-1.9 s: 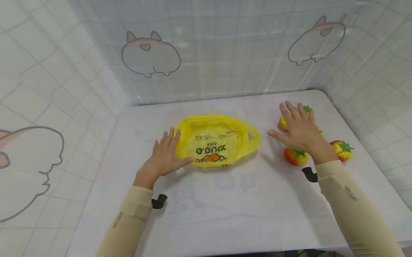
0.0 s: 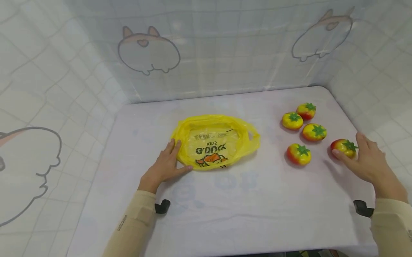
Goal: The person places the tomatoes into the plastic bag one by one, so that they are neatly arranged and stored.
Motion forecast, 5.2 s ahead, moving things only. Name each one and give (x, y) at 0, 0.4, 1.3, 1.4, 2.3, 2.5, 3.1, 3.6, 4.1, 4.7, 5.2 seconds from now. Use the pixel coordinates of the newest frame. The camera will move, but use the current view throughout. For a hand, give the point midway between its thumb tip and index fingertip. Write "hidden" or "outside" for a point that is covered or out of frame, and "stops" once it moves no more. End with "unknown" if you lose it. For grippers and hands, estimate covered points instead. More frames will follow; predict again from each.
red and yellow toy tomato: (344, 149) (344, 149) (342, 147) (343, 146) (319, 124) (307, 123) (259, 119) (235, 121) (212, 123) (196, 132) (194, 135)
right hand: (347, 142) (344, 145) (342, 144) (342, 143) (314, 122) (302, 120) (253, 117) (227, 119) (204, 123) (187, 132) (185, 136)

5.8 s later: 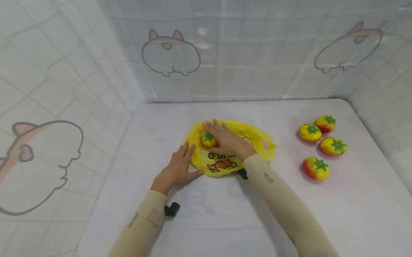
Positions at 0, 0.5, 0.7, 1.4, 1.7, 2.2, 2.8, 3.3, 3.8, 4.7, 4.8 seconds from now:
right hand: (200, 138) (202, 137) (203, 136) (214, 130) (228, 126) unknown

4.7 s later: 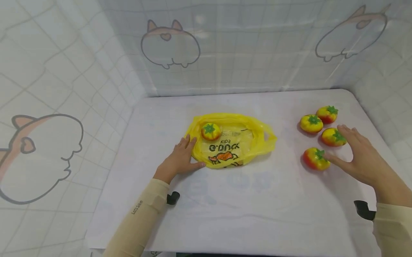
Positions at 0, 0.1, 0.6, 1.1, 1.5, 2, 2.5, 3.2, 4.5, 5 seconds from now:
red and yellow toy tomato: (316, 159) (316, 159) (316, 159) (315, 161) (310, 159) (304, 154) (296, 146) (280, 136) (249, 126) (236, 125)
right hand: (328, 142) (330, 144) (324, 153) (313, 157) (307, 158) (299, 153) (292, 144) (274, 134) (243, 124) (229, 124)

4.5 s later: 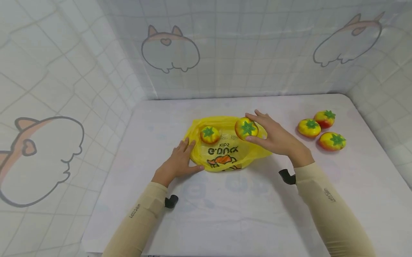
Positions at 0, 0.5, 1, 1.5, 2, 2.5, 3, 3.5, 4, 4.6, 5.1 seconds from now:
red and yellow toy tomato: (247, 129) (234, 129) (230, 131) (229, 134) stops
right hand: (241, 127) (228, 127) (223, 129) (222, 130) (222, 133) (222, 132) (226, 129) (228, 127) (236, 123) (249, 122) (262, 118)

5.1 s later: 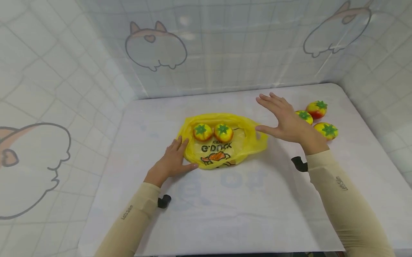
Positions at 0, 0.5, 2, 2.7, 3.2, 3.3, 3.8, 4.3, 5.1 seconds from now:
right hand: (252, 114) (265, 111) (309, 120) (322, 127) (322, 131) stops

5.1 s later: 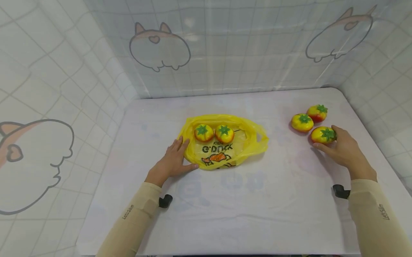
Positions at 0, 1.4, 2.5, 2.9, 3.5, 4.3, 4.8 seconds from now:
red and yellow toy tomato: (323, 136) (324, 121) (294, 111) (281, 112) (268, 113) (249, 126) (245, 133)
right hand: (321, 135) (322, 120) (292, 109) (277, 111) (264, 113) (244, 127) (240, 134)

